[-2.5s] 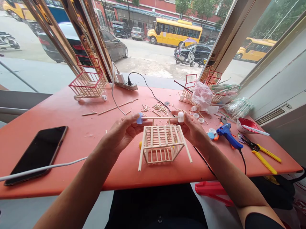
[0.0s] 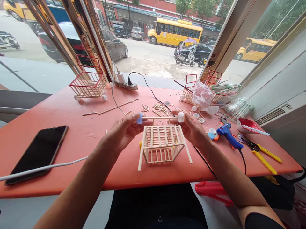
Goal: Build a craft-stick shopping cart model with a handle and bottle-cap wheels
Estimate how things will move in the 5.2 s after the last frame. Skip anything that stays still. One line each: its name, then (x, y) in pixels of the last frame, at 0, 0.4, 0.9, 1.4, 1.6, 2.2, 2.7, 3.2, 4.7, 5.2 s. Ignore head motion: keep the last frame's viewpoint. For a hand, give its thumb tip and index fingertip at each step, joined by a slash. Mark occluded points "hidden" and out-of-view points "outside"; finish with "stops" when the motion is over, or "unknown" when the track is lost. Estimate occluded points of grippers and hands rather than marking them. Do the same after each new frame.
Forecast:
right hand: (184, 113)/(172, 113) (184, 113)/(172, 113) (184, 113)/(172, 113) (184, 113)/(172, 113) (184, 113)/(172, 113) (184, 114)/(172, 113) (184, 113)/(172, 113) (184, 113)/(170, 119) (184, 113)/(168, 122) (184, 112)/(168, 122)

